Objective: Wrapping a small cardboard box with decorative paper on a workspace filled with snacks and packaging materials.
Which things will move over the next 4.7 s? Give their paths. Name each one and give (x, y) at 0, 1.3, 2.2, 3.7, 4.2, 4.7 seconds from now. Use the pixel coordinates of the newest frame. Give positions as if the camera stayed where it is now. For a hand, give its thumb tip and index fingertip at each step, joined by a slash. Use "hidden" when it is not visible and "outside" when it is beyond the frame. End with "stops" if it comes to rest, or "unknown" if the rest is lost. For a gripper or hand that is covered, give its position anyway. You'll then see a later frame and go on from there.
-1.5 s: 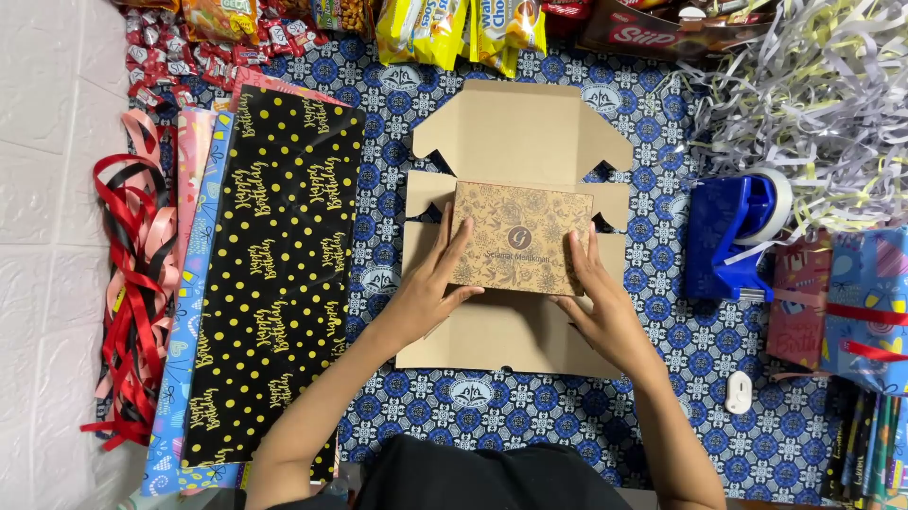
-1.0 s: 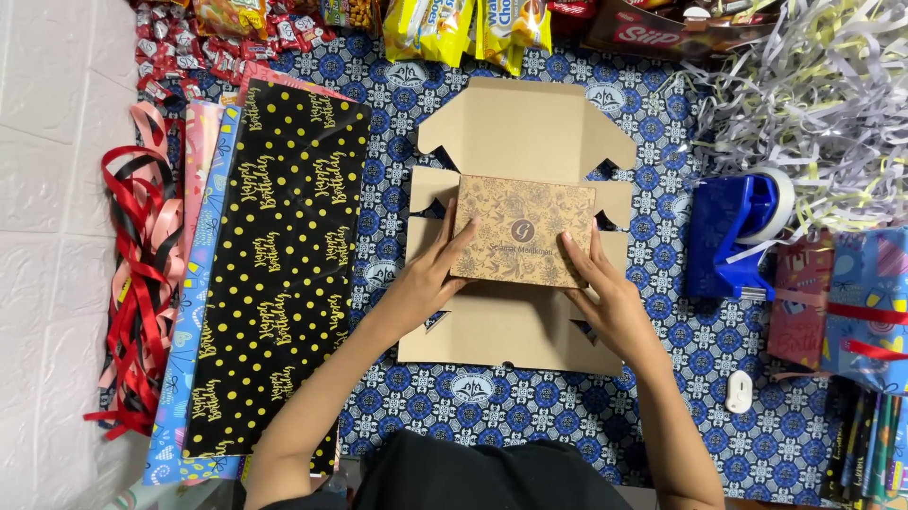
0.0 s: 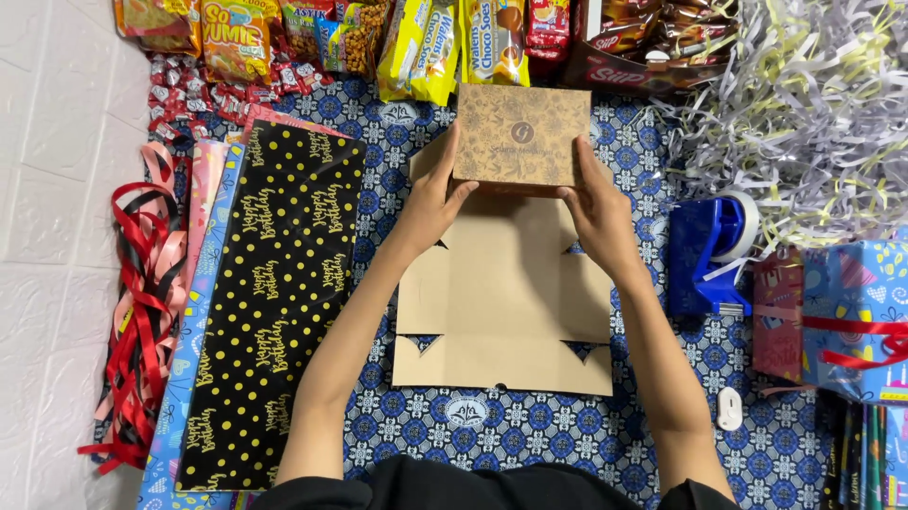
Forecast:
small floral-print cardboard box: (522, 137) (357, 226) (357, 226) (357, 226) (524, 154) (531, 150)
black and gold birthday wrapping paper: (277, 305) (277, 305) (255, 333) (507, 289) (511, 295) (511, 295)
left hand: (476, 178)/(456, 115) (629, 508)/(678, 496) (375, 416)/(391, 391) (376, 370)/(351, 333) (338, 327)/(318, 296) (485, 157)/(467, 151)
right hand: (561, 189)/(584, 135) (355, 186)/(329, 204) (322, 308)/(294, 313) (564, 156)/(548, 153) (571, 131)/(597, 85) (569, 133)/(579, 112)

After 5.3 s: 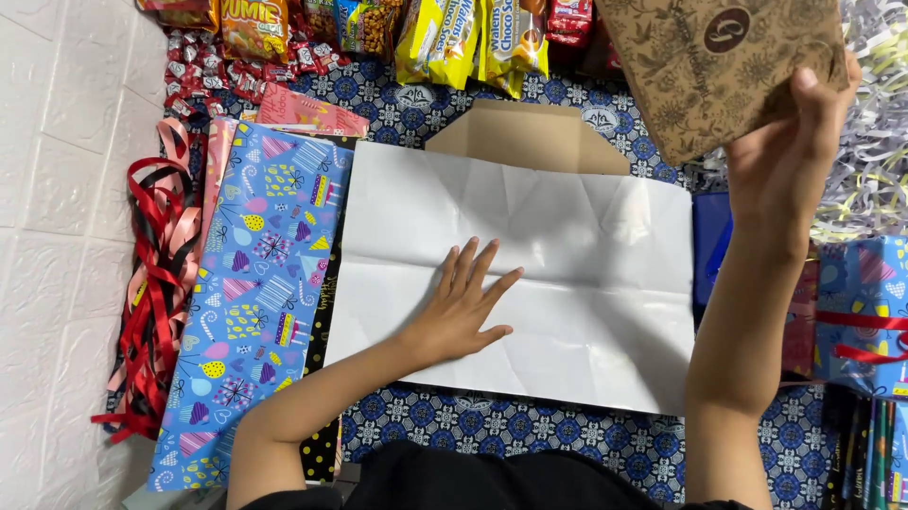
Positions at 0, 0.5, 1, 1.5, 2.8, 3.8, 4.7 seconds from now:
small floral-print cardboard box: (726, 57) (701, 137) (545, 216) (491, 253) (478, 223) (484, 223) (490, 221)
black and gold birthday wrapping paper: (514, 276) (519, 236) (522, 233) (517, 235) (521, 224) (549, 226) (552, 227)
left hand: (510, 329)/(521, 269) (516, 284)/(516, 226) (432, 230)/(435, 208) (362, 238)/(340, 205) (367, 236)/(353, 202) (443, 239)/(434, 178) (463, 342)/(449, 290)
right hand: (797, 85)/(825, 46) (780, 190)/(796, 140) (607, 259)/(590, 262) (530, 320)/(548, 291) (500, 287)/(484, 247) (503, 286)/(489, 244) (502, 287)/(492, 245)

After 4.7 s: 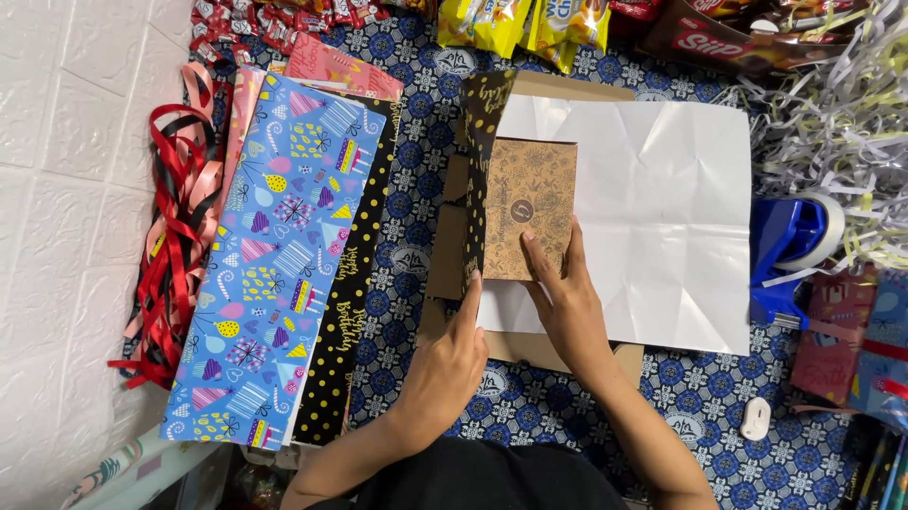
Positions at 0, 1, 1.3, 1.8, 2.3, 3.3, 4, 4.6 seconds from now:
small floral-print cardboard box: (526, 210) (543, 210) (543, 210) (542, 196) stops
left hand: (485, 335)/(477, 281) (495, 306)/(513, 282) (504, 286)/(510, 256) (503, 284)/(500, 255) (508, 286)/(488, 242) (466, 81)/(467, 90) (474, 82)/(473, 90) (505, 206)/(522, 165)
right hand: (530, 280)/(527, 236) (530, 280)/(520, 237) (529, 283)/(522, 238) (517, 276)/(509, 231) (503, 271)/(491, 232) (489, 289)/(494, 232) stops

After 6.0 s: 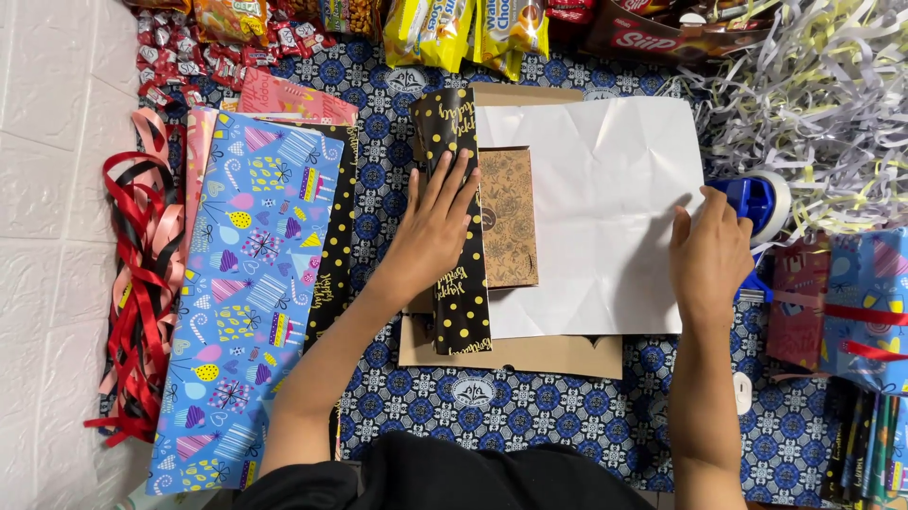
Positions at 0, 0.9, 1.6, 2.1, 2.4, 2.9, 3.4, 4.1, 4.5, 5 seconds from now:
small floral-print cardboard box: (505, 218) (509, 223) (511, 224) (527, 228) (527, 229) hidden hidden hidden hidden hidden
black and gold birthday wrapping paper: (560, 220) (582, 225) (585, 227) (602, 230) (592, 228) (504, 222) (490, 227) (508, 230) (488, 230) (493, 227)
left hand: (467, 217)/(479, 168) (472, 221)/(484, 173) (467, 223)/(487, 174) (475, 228)/(501, 180) (474, 227)/(501, 180) (486, 228)/(504, 187) (485, 238)/(506, 205) (489, 231)/(510, 193) (488, 233)/(507, 195) (492, 235)/(501, 196)
right hand: (683, 209)/(708, 191) (718, 219)/(718, 242) (727, 217)/(728, 214) (751, 214)/(745, 218) (700, 211)/(695, 206) (504, 232)/(507, 195) (418, 252)/(420, 218) (563, 226)/(552, 195) (522, 239)/(561, 180) (494, 248)/(516, 195)

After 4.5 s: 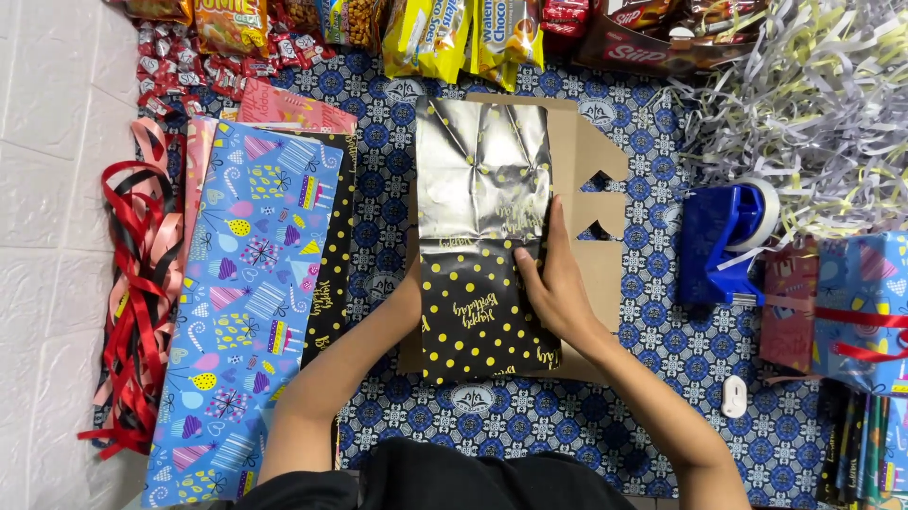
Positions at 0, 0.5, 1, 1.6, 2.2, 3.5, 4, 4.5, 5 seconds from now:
left hand: (487, 243)/(505, 206) (490, 246)/(499, 207) (494, 250)/(495, 209) (435, 204)/(425, 147) (425, 219)/(437, 193) (445, 258)/(446, 226) (425, 218)/(434, 179) (443, 148)/(451, 127) (437, 115)/(446, 102)
right hand: (520, 249)/(558, 192) (492, 258)/(513, 206) (492, 263)/(505, 209) (478, 270)/(485, 214) (478, 270)/(485, 214) (455, 278)/(475, 213) (440, 281)/(457, 213) stops

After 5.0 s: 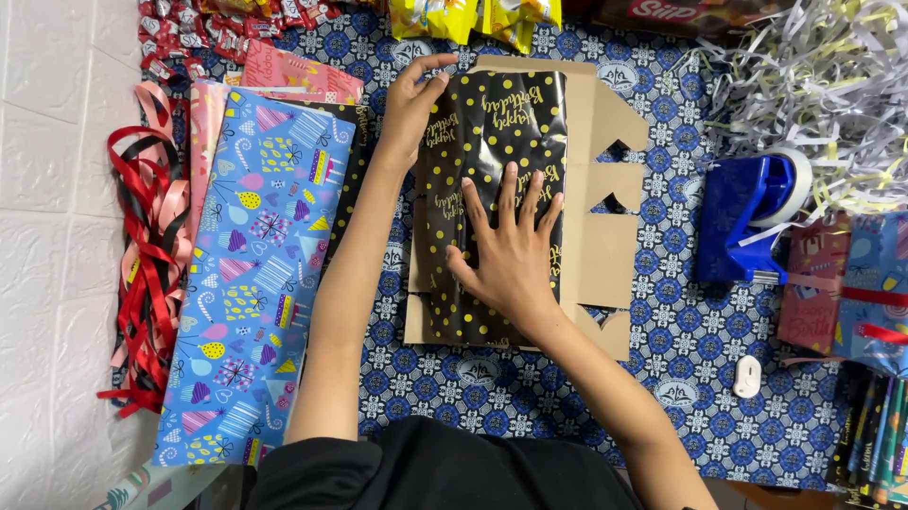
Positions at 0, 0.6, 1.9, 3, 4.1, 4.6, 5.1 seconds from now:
black and gold birthday wrapping paper: (497, 210) (498, 209) (563, 183) (564, 181) (542, 182) stops
left hand: (447, 75)/(457, 61) (434, 142)/(454, 142) (516, 202)/(523, 173) (510, 193)/(523, 174) (496, 218)/(498, 204) (496, 227)/(496, 203) (495, 231)/(507, 202)
right hand: (447, 246)/(468, 179) (454, 250)/(466, 180) (556, 248)/(523, 190) (614, 162)/(608, 150) (569, 136)/(552, 129) (535, 235)/(525, 171) (558, 231)/(537, 181)

